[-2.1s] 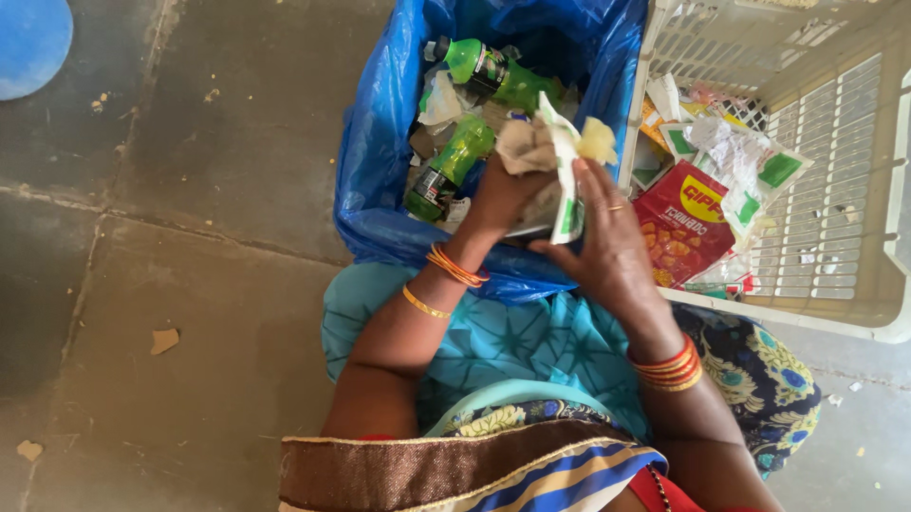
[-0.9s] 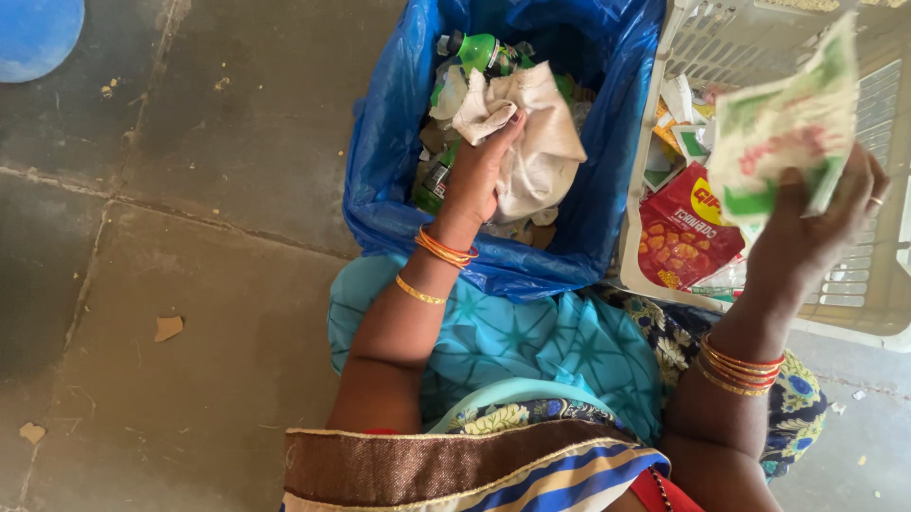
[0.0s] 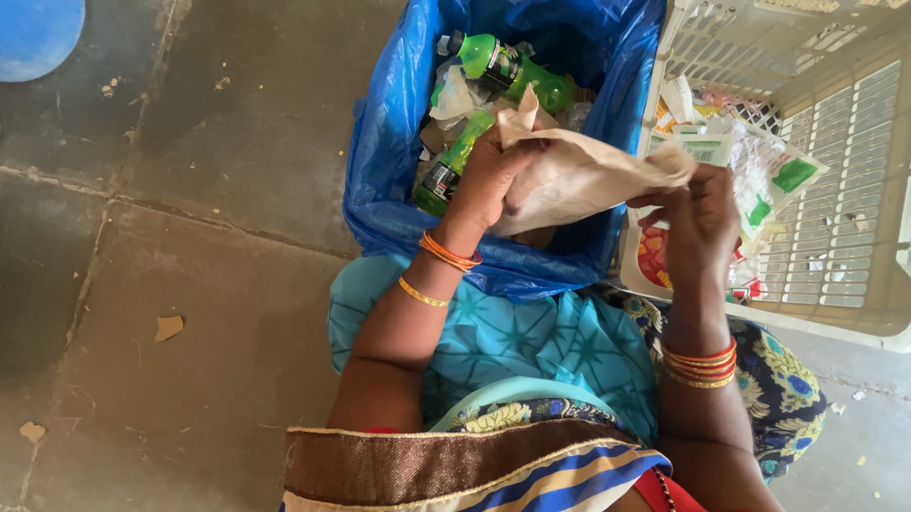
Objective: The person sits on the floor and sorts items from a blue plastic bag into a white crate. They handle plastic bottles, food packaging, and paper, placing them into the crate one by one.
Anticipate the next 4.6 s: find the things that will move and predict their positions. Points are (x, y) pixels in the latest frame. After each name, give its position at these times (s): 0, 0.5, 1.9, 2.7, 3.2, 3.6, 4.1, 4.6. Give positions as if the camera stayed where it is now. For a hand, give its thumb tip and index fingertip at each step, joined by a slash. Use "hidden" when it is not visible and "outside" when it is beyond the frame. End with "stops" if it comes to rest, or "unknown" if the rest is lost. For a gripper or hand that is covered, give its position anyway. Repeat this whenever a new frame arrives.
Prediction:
crumpled beige sheet: (576, 176) (541, 184) (672, 164) (815, 158) (700, 129) stops
small corrugated cardboard scrap: hidden hidden (499, 126) (509, 122) (580, 134) (585, 135) (601, 176) hidden
left hand: (542, 153)/(544, 131) (521, 123)/(533, 114) (488, 106)/(505, 103) (522, 134)/(531, 112) (569, 152)/(588, 155) (564, 155)/(566, 163) (583, 184)/(585, 175) (524, 134)/(525, 129)
right hand: (676, 177)/(677, 167) (556, 276)/(553, 258) (730, 174)/(726, 135) (891, 186)/(901, 148) (601, 211)/(625, 158) (714, 174)/(706, 170) (668, 202)/(721, 148) (757, 190)/(791, 161)

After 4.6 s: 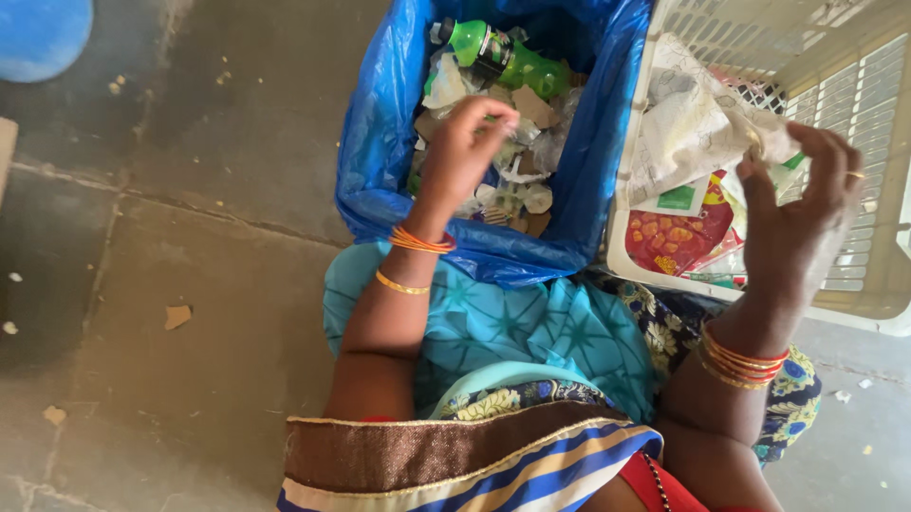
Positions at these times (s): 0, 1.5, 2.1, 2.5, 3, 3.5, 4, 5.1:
yellow and white packet: hidden hidden (550, 84) (581, 136) (636, 118) (718, 126) stops
blue Oreo wrapper: hidden hidden hidden hidden hidden (543, 127) (566, 162) (581, 145)
torn brown cardboard piece: hidden hidden hidden hidden hidden hidden (558, 207) (579, 186)
pale yellow plastic film: hidden hidden (518, 147) (544, 198) (527, 170) (520, 175) (522, 212) (525, 185)
white paper slip: hidden hidden (486, 112) (523, 134) (500, 130) (497, 125) (525, 150) (512, 135)
left hand: (511, 120)/(513, 115) (544, 153)/(540, 143) (532, 132)/(536, 97) (563, 170)/(573, 136) (546, 153)/(542, 136) (530, 137)/(533, 135) (550, 184)/(558, 180) (554, 152)/(575, 137)
right hand: (749, 174)/(782, 143) (761, 175)/(782, 152) (721, 161)/(727, 146) (607, 166)/(638, 115) (663, 143)/(667, 115) (761, 158)/(736, 151) (604, 171)/(609, 146) (596, 168)/(607, 143)

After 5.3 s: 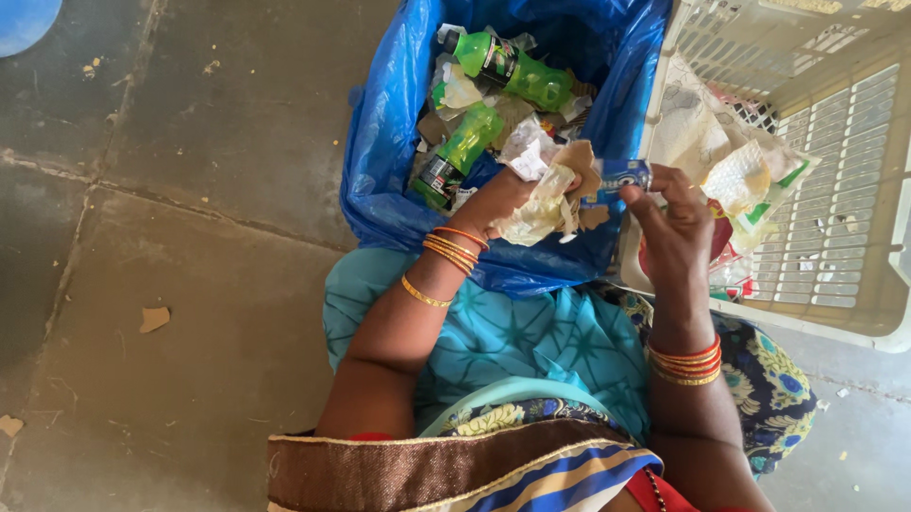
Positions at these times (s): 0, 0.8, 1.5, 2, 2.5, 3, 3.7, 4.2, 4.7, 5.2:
blue Oreo wrapper: (618, 178) (736, 152) (718, 197) stops
torn brown cardboard piece: (592, 216) (598, 176) (653, 198) (762, 201) hidden hidden hidden hidden hidden hidden
narrow brown cardboard piece: hidden hidden hidden hidden (575, 197) (633, 198) (737, 174) stops
flat tan cardboard piece: (576, 161) (568, 153) (576, 165) (560, 153) (572, 156) (552, 144) (606, 205) (627, 191) (795, 177) hidden
pale yellow plastic film: (538, 210) (537, 204) (540, 207) (534, 213) (543, 216) (521, 208) (538, 239) (537, 225) (528, 217) (547, 229)
white paper slip: (528, 159) (523, 156) (528, 165) (514, 154) (532, 159) (502, 145) (552, 179) (531, 158) (535, 158) (562, 186)
left hand: (567, 185)/(576, 163) (556, 175)/(565, 160) (556, 171)/(574, 158) (552, 174)/(559, 162) (569, 174)/(573, 159) (550, 160)/(553, 149) (582, 202)/(587, 202) (567, 183)/(576, 178) (569, 183)/(571, 184) (588, 219)/(587, 219)
right hand: (626, 191)/(624, 184) (762, 177)/(764, 175) (668, 191)/(663, 173) (819, 188)/(858, 166) (580, 211)/(582, 190) (665, 199)/(665, 186) (620, 198)/(621, 188) (663, 186)/(669, 169) (838, 188)/(845, 180) (602, 206)/(627, 170)

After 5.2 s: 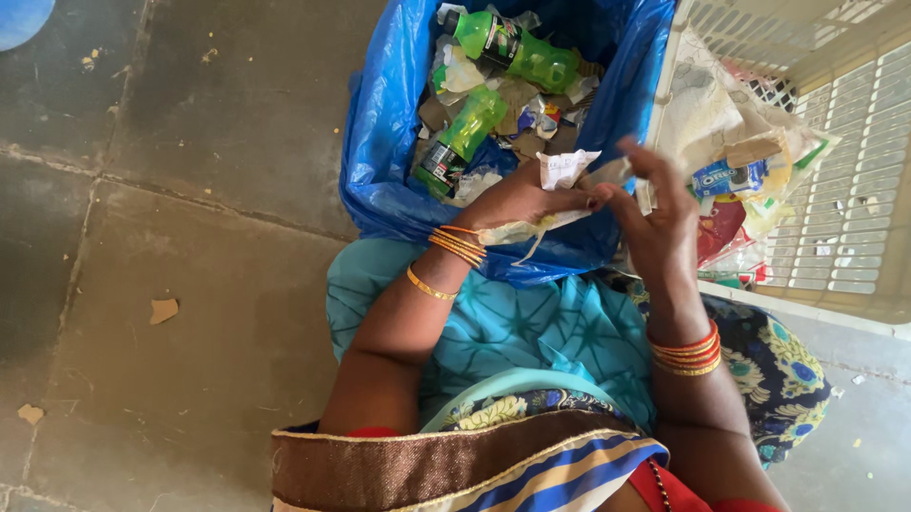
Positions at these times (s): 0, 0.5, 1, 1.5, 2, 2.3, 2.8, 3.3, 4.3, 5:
pale yellow plastic film: (548, 216) (662, 180) (795, 171) (730, 183) stops
yellowish tape strip: hidden (561, 212) (555, 172) (572, 197) (582, 168) (603, 174) (834, 165) hidden hidden hidden
white paper slip: (565, 169) (546, 154) (508, 122) (535, 135) (521, 123) (525, 126) (536, 136) (580, 197) hidden hidden
left hand: (593, 203)/(592, 203) (579, 186)/(589, 185) (557, 137)/(567, 143) (580, 156)/(602, 171) (553, 124)/(590, 111) (561, 133)/(605, 126) (565, 150)/(591, 144) (561, 198)/(600, 168) (554, 102)/(554, 101) (547, 150)/(548, 71)
right hand: (607, 190)/(633, 151) (764, 156)/(766, 155) (863, 160)/(872, 155) (597, 204)/(621, 158) (692, 172)/(728, 138) (661, 178)/(650, 160) (827, 184)/(838, 160) (598, 197)/(592, 184) (822, 178)/(863, 150) (826, 157)/(856, 133)

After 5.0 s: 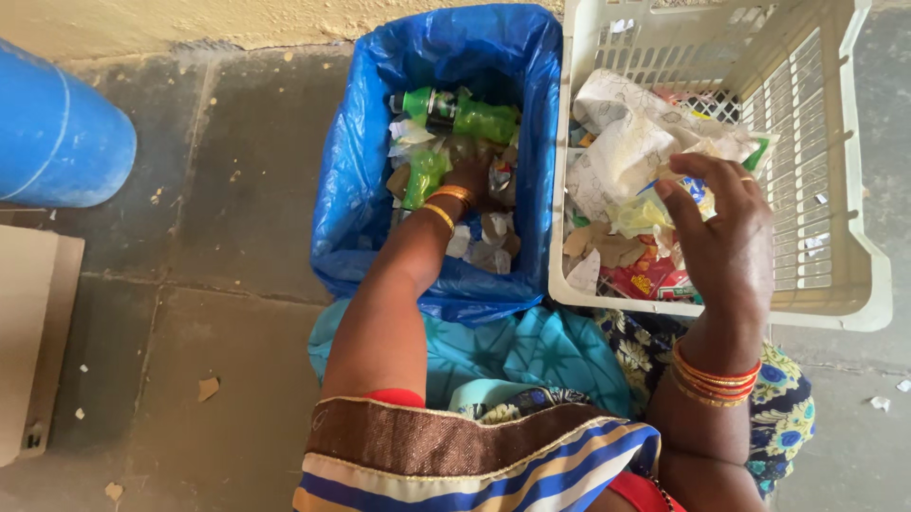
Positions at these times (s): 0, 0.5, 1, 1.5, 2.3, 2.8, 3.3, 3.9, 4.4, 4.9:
red and silver snack wrapper: hidden hidden hidden hidden (507, 155) (498, 207) (529, 207) (534, 196) (544, 172) (541, 166)
pale translucent plastic strip: hidden hidden hidden hidden hidden hidden hidden hidden (494, 121) (466, 124)
green plastic strip: hidden hidden hidden hidden (488, 171) (468, 224) (496, 201) (499, 179) (476, 139) (448, 142)
ridged cardboard piece: hidden hidden hidden hidden (428, 154) (430, 187) (458, 181) (454, 164) (434, 156) (406, 160)
left hand: (503, 213)/(492, 148) (494, 205)/(508, 177) (503, 191)/(506, 171) (487, 149)/(484, 141) (454, 179)/(464, 164) (449, 224)/(467, 179) (472, 215)/(488, 185) (470, 198)/(491, 185) (457, 170)/(473, 165) (435, 174)/(450, 159)
right hand: (661, 185)/(679, 160) (649, 184)/(665, 161) (659, 179)/(672, 156) (657, 181)/(670, 159) (592, 205)/(597, 191) (530, 215)/(549, 161) (567, 177)/(556, 177) (580, 184)/(569, 168) (587, 189)/(579, 168) (562, 196)/(570, 160)

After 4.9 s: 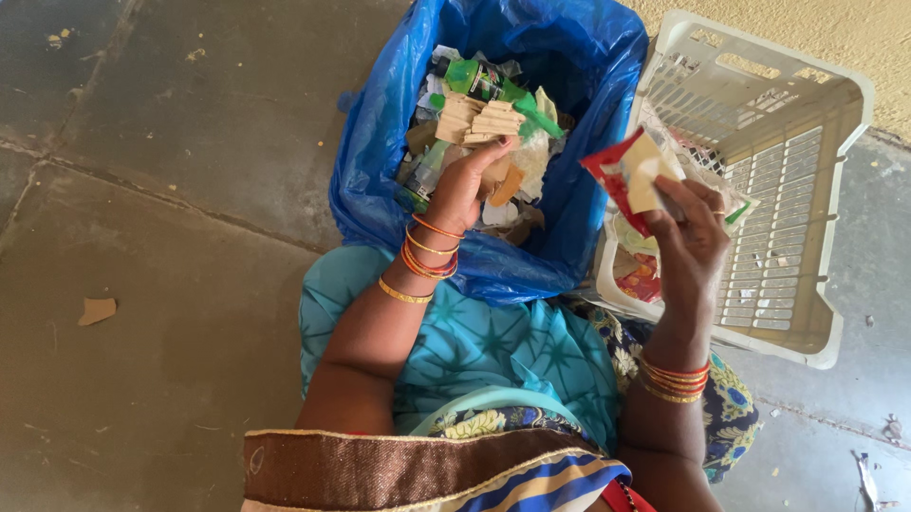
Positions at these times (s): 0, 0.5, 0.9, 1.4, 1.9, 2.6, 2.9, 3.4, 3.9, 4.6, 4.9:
red and silver snack wrapper: (633, 175) (647, 211) (658, 240) (672, 276) stops
pale translucent plastic strip: (547, 105) (591, 150) (617, 199) (675, 205) hidden hidden hidden (668, 192) (668, 192) hidden hidden
green plastic strip: (537, 118) (580, 156) (612, 192) (609, 180) (614, 191) (630, 196) (644, 184) (685, 232) stops
ridged cardboard piece: (470, 119) (516, 139) (537, 167) (532, 157) (545, 170) (553, 165) (506, 128) (525, 145) (565, 190) (688, 208) hidden
small ridged cardboard piece: (498, 121) hidden hidden hidden hidden hidden hidden (542, 161) (550, 194) (553, 175) (557, 182)
left hand: (500, 145)/(515, 135) (524, 173)/(543, 176) (551, 202)/(567, 185) (541, 191)/(554, 178) (553, 205)/(567, 187) (547, 195)/(565, 189) (507, 152)/(524, 142) (525, 184)/(540, 173) (578, 213)/(593, 200) (557, 204)/(548, 192) (555, 199)/(560, 182)
right hand: (649, 210)/(662, 179) (729, 215)/(744, 197) (616, 213)/(631, 181) (717, 210)/(724, 192) (622, 213)/(646, 183) (638, 207)/(633, 203) (677, 204)/(672, 204) (725, 230)/(730, 210) (584, 216)/(609, 190) (707, 208)/(710, 194) (672, 209)/(680, 190)

